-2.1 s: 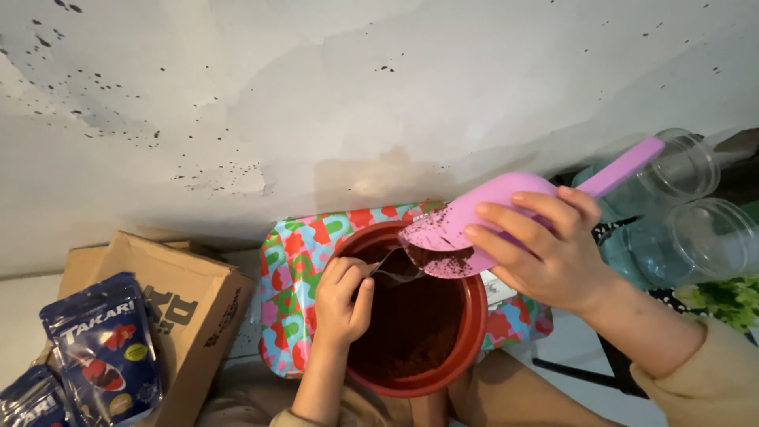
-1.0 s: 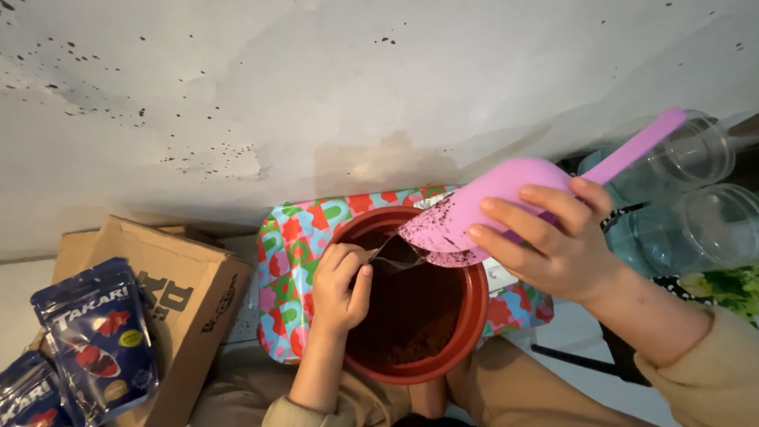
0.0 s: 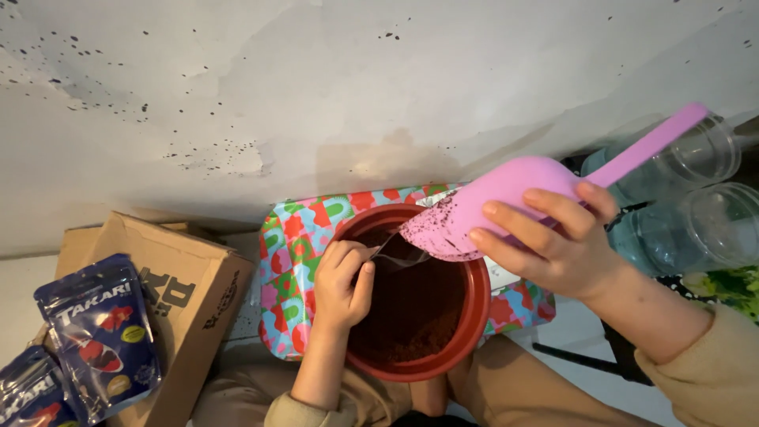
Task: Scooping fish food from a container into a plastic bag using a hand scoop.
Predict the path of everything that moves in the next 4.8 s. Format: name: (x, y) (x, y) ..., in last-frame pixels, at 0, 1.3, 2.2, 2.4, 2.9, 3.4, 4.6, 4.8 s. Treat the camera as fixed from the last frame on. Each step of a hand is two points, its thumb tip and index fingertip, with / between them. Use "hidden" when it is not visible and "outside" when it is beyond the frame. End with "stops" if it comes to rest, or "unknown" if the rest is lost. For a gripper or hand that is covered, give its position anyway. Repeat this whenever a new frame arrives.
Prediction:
left hand: (369, 261)/(377, 257) (369, 260)/(376, 259) (369, 260)/(378, 258) (369, 260)/(378, 258) (370, 261)/(379, 255) (370, 258)/(379, 256) (372, 258)/(375, 224) (373, 258)/(375, 222)

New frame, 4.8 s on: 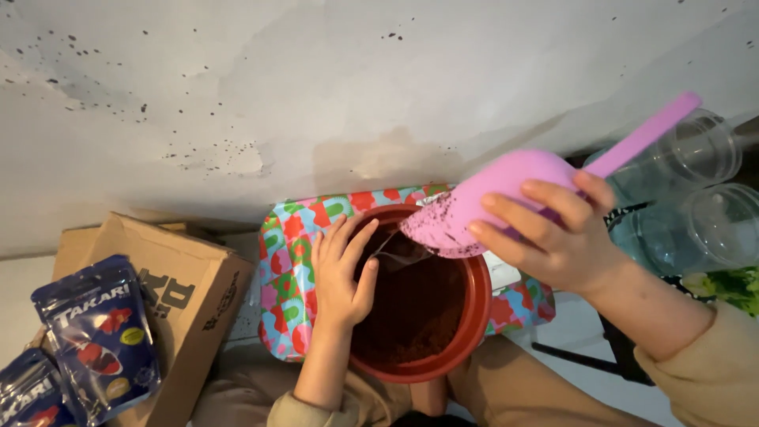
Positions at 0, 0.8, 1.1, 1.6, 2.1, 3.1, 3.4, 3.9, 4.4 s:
right hand: (483, 211)/(474, 227) (487, 211)/(479, 223) (494, 221)/(487, 230) (491, 210)/(482, 223) (484, 210)/(476, 219) (487, 233)/(483, 235) (484, 216)/(477, 229) (473, 237)/(470, 244) (474, 255)/(474, 251)

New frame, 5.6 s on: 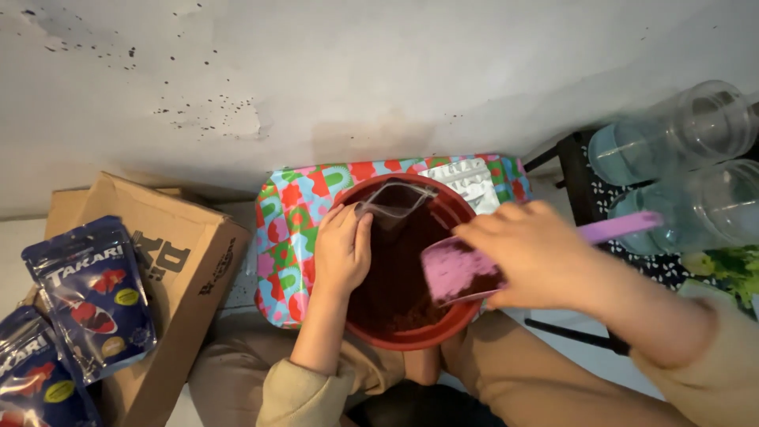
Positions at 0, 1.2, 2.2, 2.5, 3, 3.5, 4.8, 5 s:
pink plastic scoop: (504, 255) (449, 253) stops
clear zip pouch with brown fish food: (394, 212) (406, 213) (399, 208) (411, 211) (399, 209) (388, 203) (397, 207) (381, 201)
left hand: (364, 217)/(375, 211) (389, 217)/(385, 219) (375, 213)/(369, 218) (388, 224)/(384, 225) (373, 213)/(372, 217) (378, 228)/(368, 212) (398, 243)/(383, 210) (379, 235)/(370, 211)
right hand: (487, 311)/(454, 229) (421, 224)/(425, 218) (407, 220)/(410, 217) (411, 218)/(414, 212) (411, 205)/(409, 204) (410, 199)/(402, 197) (396, 244)/(404, 231) (398, 249)/(404, 237)

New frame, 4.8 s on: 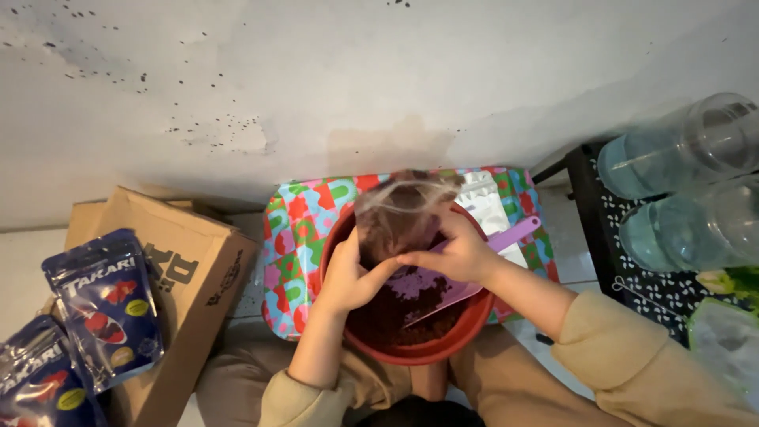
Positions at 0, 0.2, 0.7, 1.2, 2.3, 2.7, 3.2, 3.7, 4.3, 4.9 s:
clear zip pouch with brown fish food: (400, 221) (383, 214) (385, 221) (394, 226) (394, 229) (394, 232) (401, 235) (406, 218) (413, 207) (400, 211)
left hand: (401, 256)/(386, 223) (381, 249)/(373, 225) (379, 243)/(386, 240) (399, 255)/(391, 246) (366, 249)/(367, 263) (366, 259)/(369, 262) (377, 257)/(369, 247) (379, 231)/(377, 222) (394, 233)/(399, 212) (379, 223)/(384, 218)
right hand: (397, 258)/(405, 245) (400, 263)/(407, 251) (392, 249)/(400, 250) (419, 243)/(418, 253) (422, 240)/(444, 264) (421, 239)/(444, 261) (431, 231)/(444, 247) (424, 212)/(429, 218) (425, 208)/(434, 219) (429, 212)/(439, 218)

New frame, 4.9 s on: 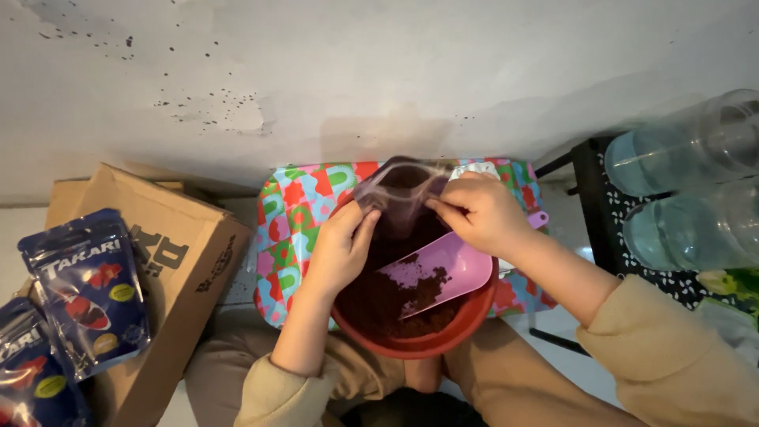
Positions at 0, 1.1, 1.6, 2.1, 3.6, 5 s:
pink plastic scoop: (451, 263) (469, 252) (443, 264) (443, 266) (490, 228) (455, 254)
left hand: (381, 213)/(386, 207) (374, 210)/(355, 231) (375, 211)/(372, 226) (378, 209)/(378, 213) (372, 212)/(369, 224) (377, 213)/(372, 221)
right hand: (433, 203)/(442, 210) (474, 295)/(444, 232) (443, 307)/(420, 245) (437, 312)/(413, 242) (500, 268)/(472, 208) (451, 298)/(425, 232)

